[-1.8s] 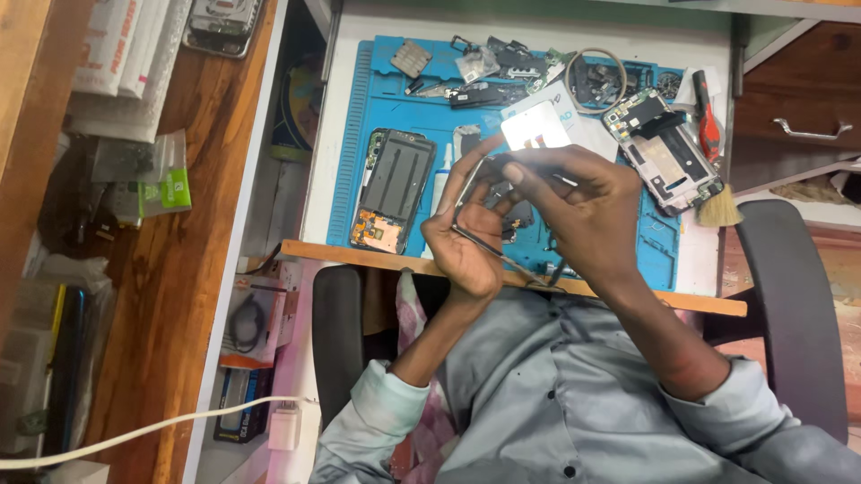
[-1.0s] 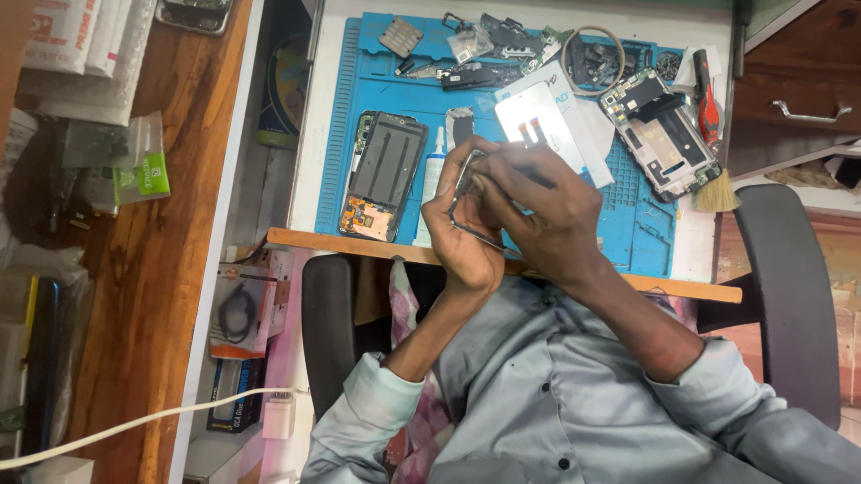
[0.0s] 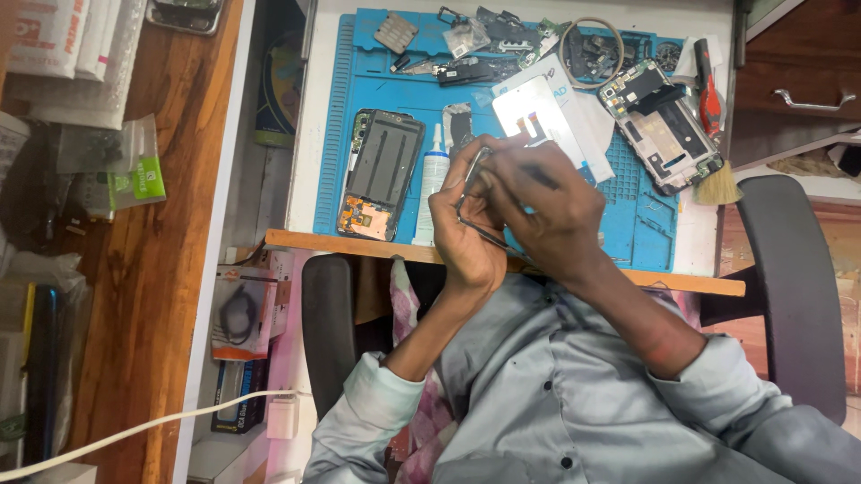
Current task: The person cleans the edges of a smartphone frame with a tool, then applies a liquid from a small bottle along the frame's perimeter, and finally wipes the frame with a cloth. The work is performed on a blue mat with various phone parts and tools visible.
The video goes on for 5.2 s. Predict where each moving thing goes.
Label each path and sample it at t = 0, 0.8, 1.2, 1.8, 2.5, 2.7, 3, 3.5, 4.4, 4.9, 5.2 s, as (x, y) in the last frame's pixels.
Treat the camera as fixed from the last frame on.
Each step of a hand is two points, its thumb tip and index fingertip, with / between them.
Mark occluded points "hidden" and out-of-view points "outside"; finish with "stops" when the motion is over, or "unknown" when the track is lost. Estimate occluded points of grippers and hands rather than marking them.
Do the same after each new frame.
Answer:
thin dark scraping tool: (527, 169) (513, 189) (506, 193) (507, 195) (516, 187) (510, 198) (525, 188) (528, 187) (534, 186) (527, 195) (529, 188)
left hand: (449, 183)/(489, 143) (449, 180)/(491, 142) (444, 181)/(487, 141) (446, 177)/(500, 144) (450, 181)/(493, 147) (451, 180)/(498, 149) (455, 178)/(503, 146) (454, 181)/(508, 150) (463, 176)/(509, 156) (463, 171)/(515, 166) (454, 177)/(507, 153)
right hand: (490, 175)/(496, 160) (480, 205)/(477, 183) (476, 204)/(476, 185) (474, 211)/(471, 195) (478, 199)/(485, 180) (472, 212)/(478, 192) (489, 197)/(496, 181) (490, 200)/(490, 179) (495, 198)/(501, 178) (487, 212)/(491, 193) (490, 201)/(497, 182)

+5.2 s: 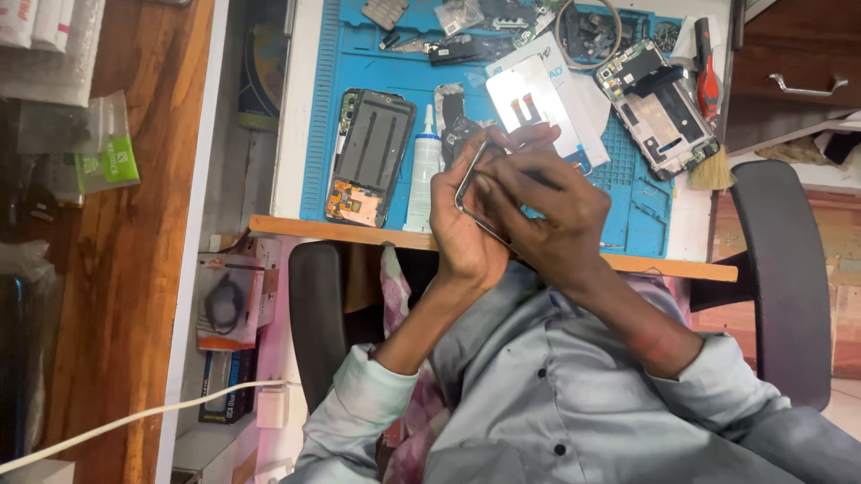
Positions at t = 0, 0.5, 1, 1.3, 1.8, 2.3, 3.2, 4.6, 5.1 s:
thin dark scraping tool: (529, 173) (525, 169) (533, 168) (524, 159) (520, 187) (530, 157) (536, 157) (534, 160) (533, 171)
right hand: (488, 187)/(495, 167) (485, 182)/(493, 161) (491, 180)/(496, 159) (494, 178)/(496, 156) (480, 196)/(484, 177) (495, 172)/(499, 148) (495, 166)/(502, 145) (497, 179)/(499, 154) (496, 183)/(495, 165)

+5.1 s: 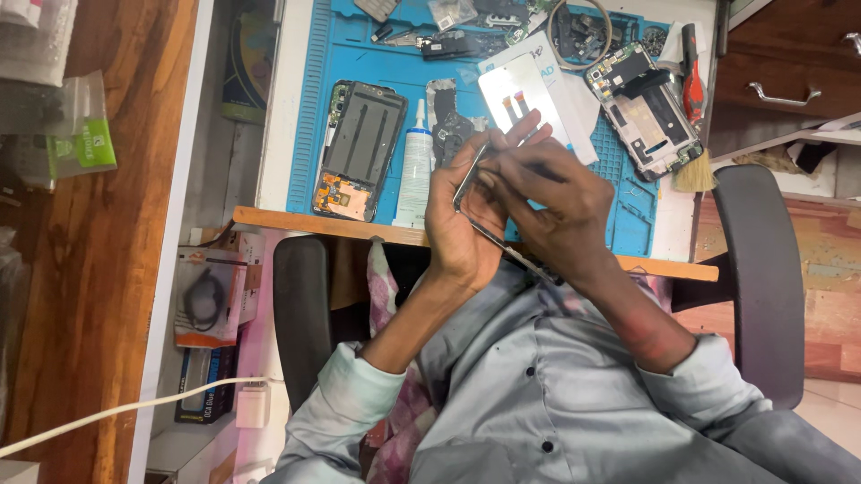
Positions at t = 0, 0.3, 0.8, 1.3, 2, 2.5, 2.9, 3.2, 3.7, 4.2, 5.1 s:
clear smartphone back frame: (523, 216) (524, 217) (518, 217) (522, 218) (506, 206) (511, 213) (514, 212) (510, 213) (502, 207) (509, 207) (506, 213)
thin dark scraping tool: (530, 167) (527, 173) (513, 193) (528, 171) (520, 161) (511, 163) (512, 179) (505, 190) (492, 197) (496, 194) (503, 193)
left hand: (458, 160)/(501, 129) (461, 161)/(501, 142) (454, 160)/(493, 145) (459, 157)/(505, 137) (437, 142)/(481, 131) (451, 141)/(487, 154) (451, 142)/(480, 165) (452, 142)/(482, 159) (437, 136)/(487, 138) (447, 149)/(499, 131) (456, 143)/(489, 161)
right hand: (493, 178)/(492, 160) (489, 183)/(489, 164) (473, 196)/(480, 178) (487, 183)/(491, 161) (490, 176)/(491, 145) (480, 182)/(482, 149) (476, 195)/(476, 170) (469, 207)/(466, 188) (455, 208)/(455, 188) (457, 211)/(455, 190) (463, 204)/(463, 189)

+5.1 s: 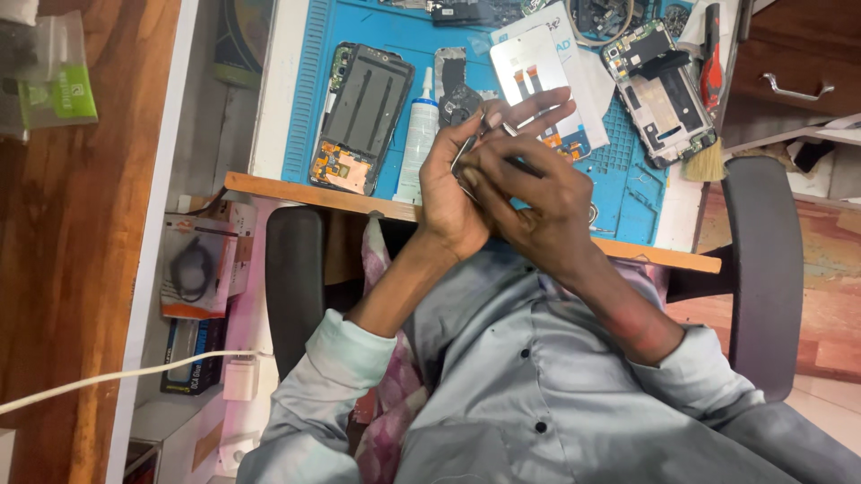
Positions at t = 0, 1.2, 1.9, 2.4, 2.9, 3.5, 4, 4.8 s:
thin dark scraping tool: (515, 164) (512, 165) (516, 153) (510, 147) (514, 146) (512, 148) (515, 149) (522, 151)
left hand: (469, 107)/(504, 128) (465, 94)/(521, 94) (463, 92)/(542, 75) (448, 82)/(513, 89) (458, 93)/(541, 78) (461, 93)/(530, 82) (466, 93)/(521, 105) (468, 108)/(545, 116)
right hand: (473, 174)/(474, 157) (477, 174)/(476, 153) (468, 172)/(470, 145) (478, 162)/(482, 131) (469, 163)/(475, 134) (472, 161)/(476, 136) (473, 166)/(479, 142) (482, 166)/(487, 144)

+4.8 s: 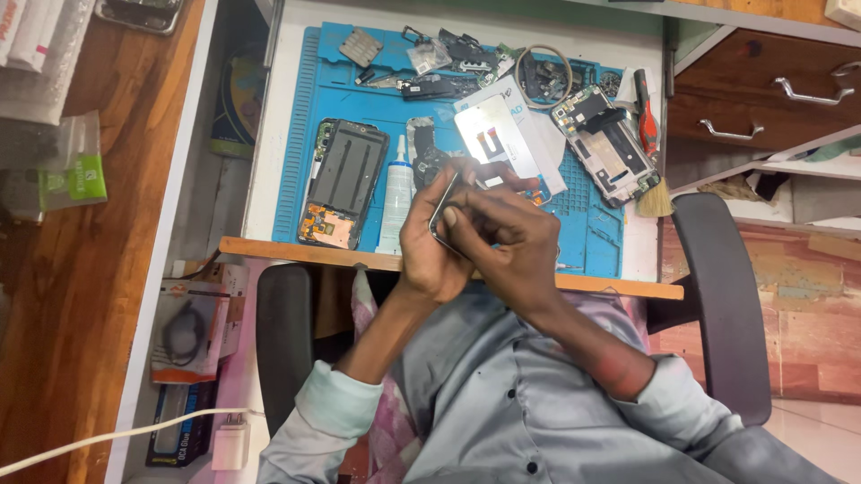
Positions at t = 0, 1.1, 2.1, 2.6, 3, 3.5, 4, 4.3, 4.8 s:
clear smartphone back frame: (498, 234) (531, 198) (536, 184) (511, 209) (515, 210) (530, 225) (519, 213) (521, 216) (517, 221)
thin dark scraping tool: (487, 203) hidden hidden hidden hidden (517, 209) (510, 225) (509, 242) (510, 214)
left hand: (435, 171)/(501, 173) (414, 145)/(467, 122) (506, 237)/(462, 104) (521, 267)/(468, 121) (522, 249)/(477, 139) (528, 264)/(492, 186) (530, 247)/(480, 149) (529, 226)/(488, 181) (532, 256)/(494, 188)
right hand: (453, 218)/(456, 199) (614, 188)/(657, 177) (622, 176)/(662, 173) (586, 185)/(619, 189) (600, 178)/(586, 183) (490, 219)/(483, 193) (478, 228)/(478, 211) (475, 230)/(480, 205) (486, 215)/(486, 197)

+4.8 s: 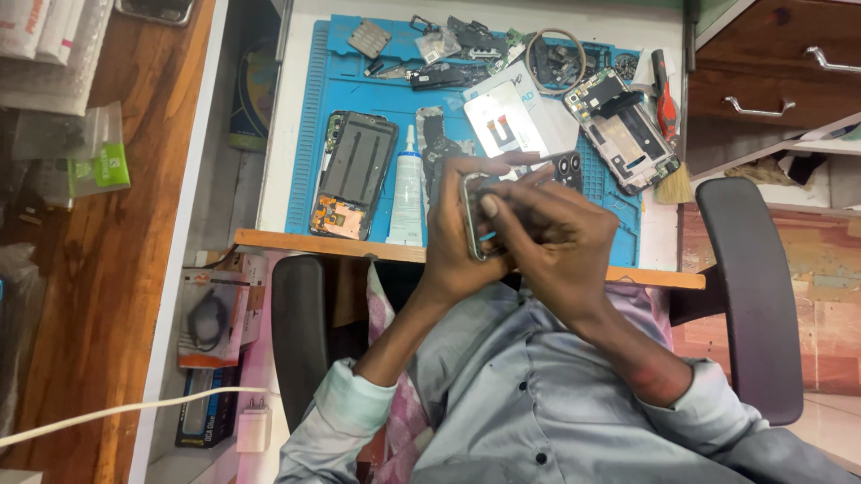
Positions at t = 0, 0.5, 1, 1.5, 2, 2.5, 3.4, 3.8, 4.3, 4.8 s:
clear smartphone back frame: (525, 208) (511, 219) (502, 231) (491, 231) (494, 232) (498, 235) (491, 229) stops
thin dark scraping tool: (518, 202) (523, 187) (502, 200) (496, 195) (490, 190) (499, 191) (490, 191) (481, 212) (488, 204) (478, 197)
left hand: (541, 243)/(501, 175) (423, 173)/(478, 146) (406, 163)/(456, 181) (412, 168)/(462, 169) (432, 175)/(467, 172) (413, 165)/(463, 176) (426, 176)/(477, 148) (431, 176)/(473, 172) (427, 169)/(481, 179) (425, 177)/(484, 162)
right hand: (493, 203)/(494, 185) (498, 198)/(494, 176) (476, 204)/(471, 183) (464, 200)/(467, 176) (464, 196)/(464, 174) (466, 204)/(466, 182) (460, 206)/(461, 182) (453, 220)/(453, 200) (445, 217)/(448, 195) (442, 210)/(446, 186)

